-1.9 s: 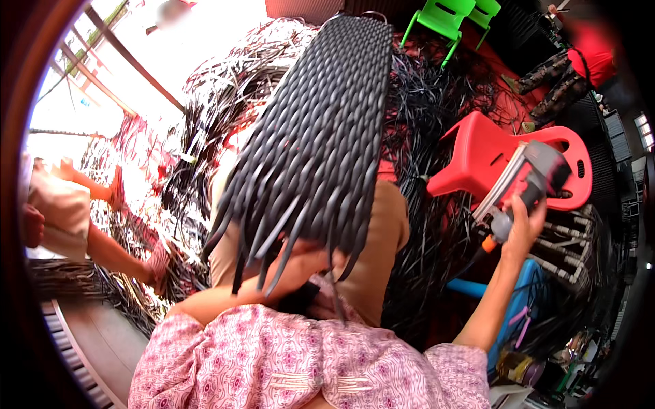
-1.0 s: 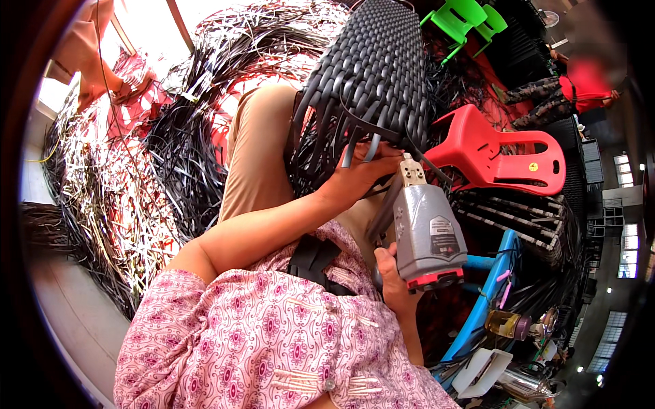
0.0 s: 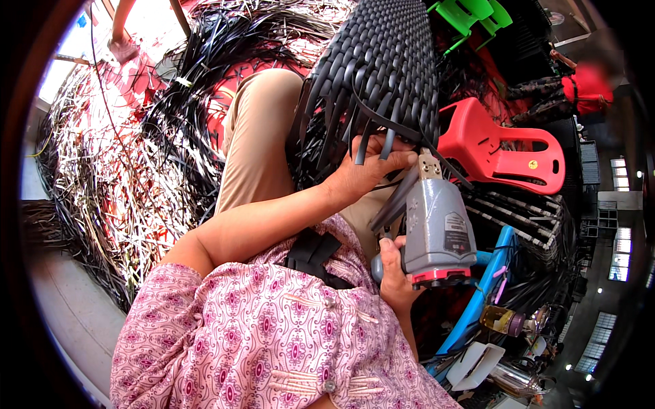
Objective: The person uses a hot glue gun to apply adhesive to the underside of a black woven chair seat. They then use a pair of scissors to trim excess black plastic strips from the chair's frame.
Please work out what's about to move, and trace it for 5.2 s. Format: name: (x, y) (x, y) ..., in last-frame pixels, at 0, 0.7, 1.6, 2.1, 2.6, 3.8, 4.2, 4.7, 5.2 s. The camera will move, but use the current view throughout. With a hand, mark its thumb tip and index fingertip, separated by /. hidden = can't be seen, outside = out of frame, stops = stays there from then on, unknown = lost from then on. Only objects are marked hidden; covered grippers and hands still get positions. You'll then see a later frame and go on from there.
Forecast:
gray and red pneumatic staple gun: (436, 223) (439, 224) (430, 223) (447, 236) (457, 240) (442, 232) (435, 227) (414, 223) (399, 220)
left hand: (409, 160)/(411, 155) (407, 156)/(409, 158) (408, 157)/(411, 152) (398, 176)/(394, 177) (411, 130)/(404, 133) (398, 142)/(399, 138) (393, 146)/(390, 139) (386, 161)/(396, 147) (386, 163)/(400, 146)
right hand: (381, 244)/(396, 241) (384, 244)/(398, 241) (378, 242)/(393, 237) (391, 256)/(402, 252) (401, 259)/(416, 255) (390, 255)/(399, 251) (386, 255)/(400, 254) (387, 255)/(418, 225) (395, 246)/(429, 211)

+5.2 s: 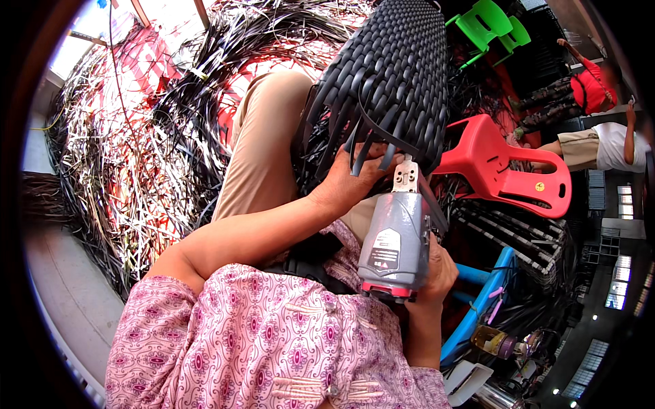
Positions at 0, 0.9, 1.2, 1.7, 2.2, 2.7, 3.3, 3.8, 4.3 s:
gray and red pneumatic staple gun: (398, 234) (399, 239) (400, 241) (397, 233) (401, 239) (396, 230) (437, 250) (447, 252) (444, 251)
black woven chair panel: (389, 78) (387, 79) (388, 78) (388, 76) (390, 74) (388, 77) (393, 79) (405, 82) (408, 86)
left hand: (391, 176)/(406, 159) (392, 177)/(404, 157) (392, 179)/(407, 161) (390, 174)/(406, 164) (402, 169)/(406, 158) (399, 170)/(402, 157) (386, 195)/(381, 180) (373, 145)/(374, 143) (396, 133)/(396, 136)
right hand: (392, 260)/(429, 228) (392, 266)/(431, 233) (392, 267)/(431, 234) (387, 264)/(430, 229) (395, 260)/(431, 233) (391, 254)/(429, 225) (407, 273)/(442, 253) (431, 272)/(443, 258) (416, 272)/(444, 260)

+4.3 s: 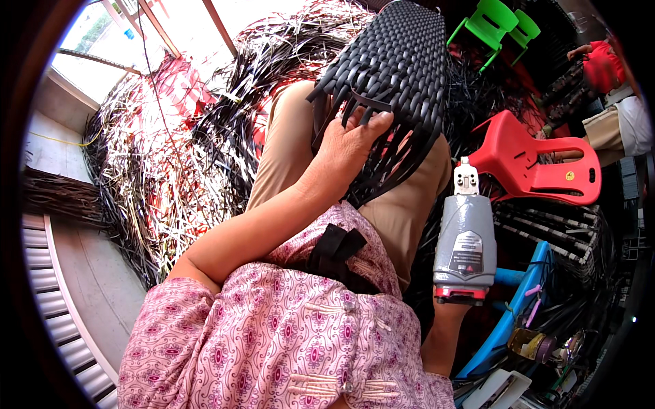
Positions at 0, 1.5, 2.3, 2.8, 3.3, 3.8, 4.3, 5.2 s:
gray and red pneumatic staple gun: (466, 235) (398, 196) (395, 197) (393, 192) (394, 190) (455, 213) (453, 216) (450, 216)
black woven chair panel: (392, 70) (383, 66) (388, 67) (384, 66) (382, 64) (377, 63) (383, 63) (389, 66)
left hand: (388, 110)/(392, 115) (394, 135)/(394, 135) (391, 145)/(390, 136) (393, 140)/(392, 128) (392, 144)/(394, 135) (361, 101)/(366, 119) (370, 97)/(380, 106) (367, 136)/(374, 119)
right hand: (438, 259)/(466, 245) (397, 225)/(431, 187) (387, 233)/(428, 190) (384, 231)/(427, 187) (392, 223)/(425, 189) (428, 247)/(457, 225) stops

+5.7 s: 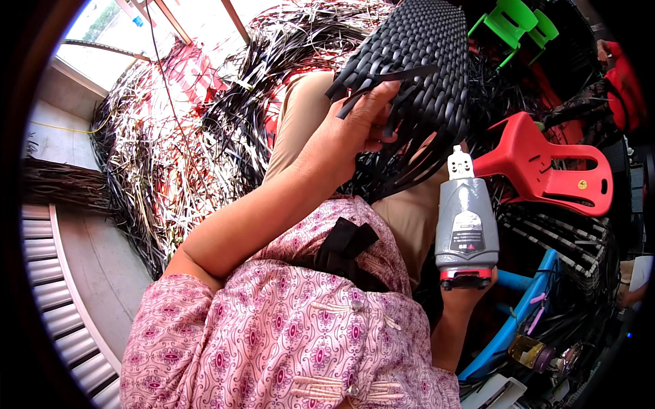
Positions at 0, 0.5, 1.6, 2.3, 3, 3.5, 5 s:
gray and red pneumatic staple gun: (466, 220) (459, 220) (448, 222) (407, 196) (401, 190) (401, 194) (396, 187)
black woven chair panel: (411, 63) (413, 63) (412, 66) (401, 65) (399, 63) (398, 61) (394, 59)
left hand: (398, 91)/(392, 93) (409, 112)/(409, 117) (394, 122)/(391, 132) (393, 117)/(395, 126) (393, 119)/(399, 124) (392, 120)/(399, 122) (394, 118)/(403, 126)
right hand: (442, 251)/(475, 230) (439, 250)/(469, 227) (429, 250)/(461, 229) (409, 224)/(438, 190) (394, 222)/(434, 187) (395, 228)/(430, 190) (426, 218)/(428, 171)

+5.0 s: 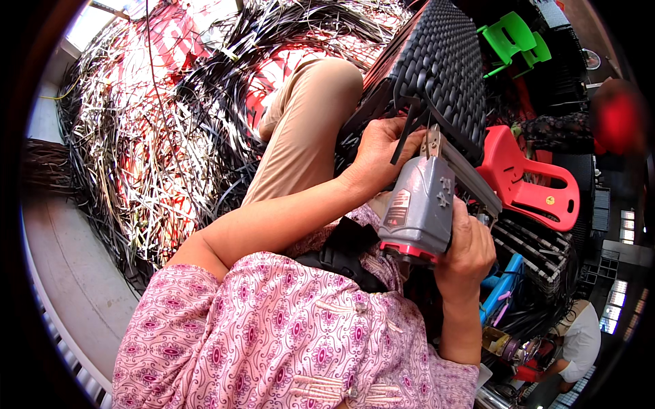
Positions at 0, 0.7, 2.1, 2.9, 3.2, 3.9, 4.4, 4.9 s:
gray and red pneumatic staple gun: (423, 200) (444, 214) (486, 239) stops
black woven chair panel: (438, 74) (451, 73) (482, 89) (470, 84) stops
left hand: (426, 131)/(430, 139) (430, 135)/(424, 147) (415, 94)/(430, 98) (406, 112)/(409, 98) (413, 123)/(406, 102) (405, 121)/(402, 108) (441, 246)/(442, 236) (415, 124)/(413, 120)
right hand: (444, 231)/(458, 193) (444, 241)/(471, 220) (457, 260)/(480, 250) stops

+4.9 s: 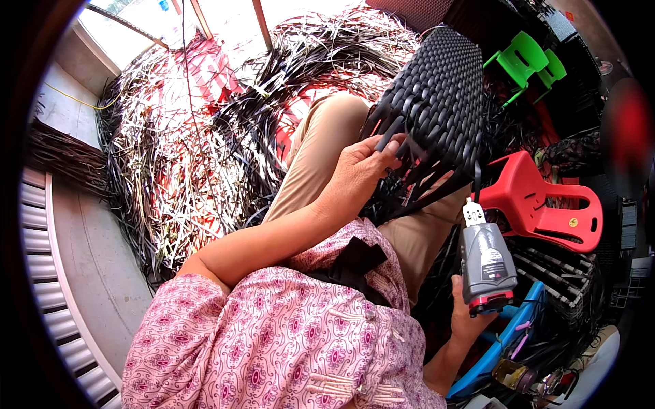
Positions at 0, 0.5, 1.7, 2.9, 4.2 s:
gray and red pneumatic staple gun: (486, 259) (482, 256) (477, 254) (409, 210) (411, 209)
black woven chair panel: (436, 94) (438, 94) (425, 95) (411, 93) (409, 90)
left hand: (400, 144)/(404, 143) (410, 129)/(410, 139) (406, 144)/(411, 156) (409, 146)/(413, 147) (406, 144)/(412, 146)
right hand: (456, 281)/(483, 272) (445, 283)/(475, 270) (444, 282)/(481, 265) (406, 239)/(442, 206) (406, 239)/(439, 206)

